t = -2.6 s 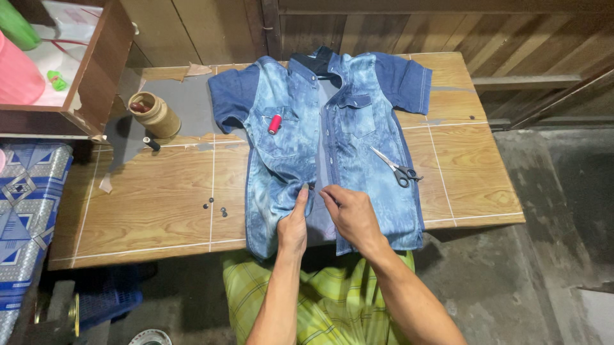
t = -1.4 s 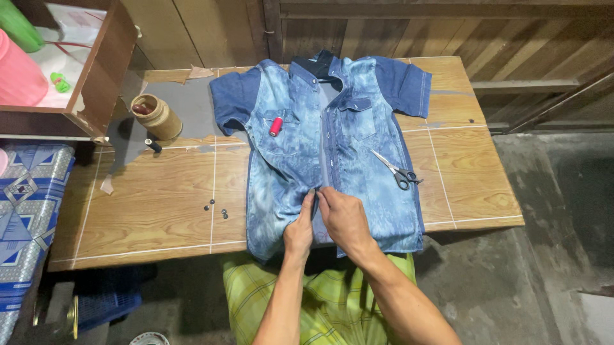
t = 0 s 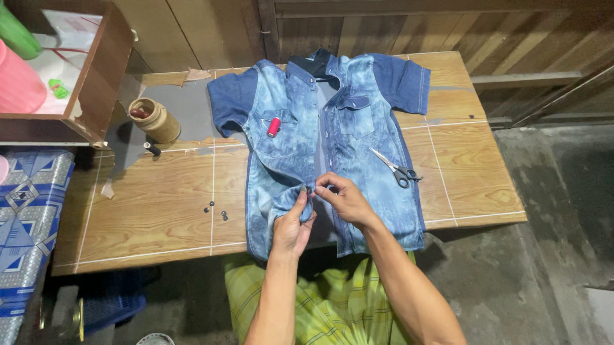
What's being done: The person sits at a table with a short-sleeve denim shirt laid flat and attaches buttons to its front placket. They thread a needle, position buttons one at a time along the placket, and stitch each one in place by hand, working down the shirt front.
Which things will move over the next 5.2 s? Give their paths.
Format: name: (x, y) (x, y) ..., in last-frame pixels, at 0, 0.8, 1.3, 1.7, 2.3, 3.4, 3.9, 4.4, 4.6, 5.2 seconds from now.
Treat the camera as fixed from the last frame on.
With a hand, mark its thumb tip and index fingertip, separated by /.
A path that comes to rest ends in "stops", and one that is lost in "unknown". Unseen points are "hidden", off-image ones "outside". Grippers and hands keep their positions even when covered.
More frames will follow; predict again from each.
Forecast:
needle with red thread: (314, 188) (312, 189) (312, 189) (315, 190) (319, 192) (318, 198) (310, 193) (312, 197) (316, 197) (323, 199)
right hand: (316, 190)/(315, 192) (356, 181)/(359, 168) (319, 192)/(315, 187) (332, 187)/(324, 171) (326, 197)/(322, 192) (323, 202)/(320, 199) (315, 200)/(310, 184) (315, 200)/(310, 199) (326, 191)/(321, 194) (336, 188)/(331, 194)

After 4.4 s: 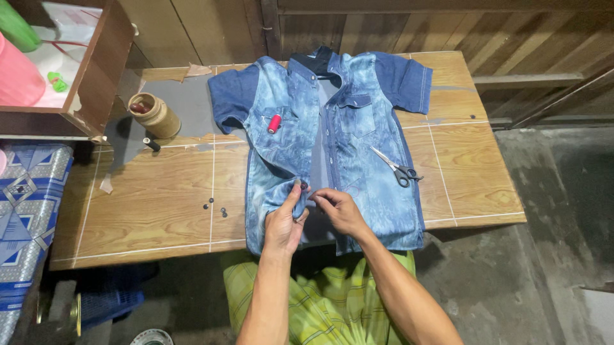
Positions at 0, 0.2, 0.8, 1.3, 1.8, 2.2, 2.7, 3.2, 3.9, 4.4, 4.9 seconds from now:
needle with red thread: (312, 196) (315, 195) (323, 197) (352, 180) (358, 180) (350, 180) (361, 172) (308, 193) (309, 189) stops
right hand: (315, 198)/(309, 197) (326, 190)/(321, 193) (336, 187)/(331, 192) (353, 177)/(350, 176) (354, 179)/(364, 186) (347, 179)/(354, 181) (357, 168)/(360, 168) (316, 197)/(313, 188) (313, 194)/(312, 186) stops

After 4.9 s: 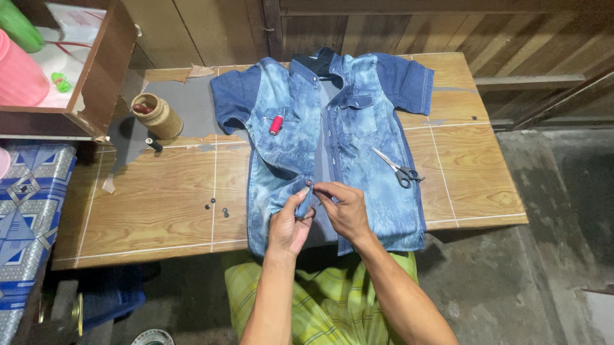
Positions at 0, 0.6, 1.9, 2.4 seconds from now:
right hand: (317, 192)/(315, 185) (318, 191)/(318, 180) (317, 186)/(321, 177) (317, 186)/(327, 176)

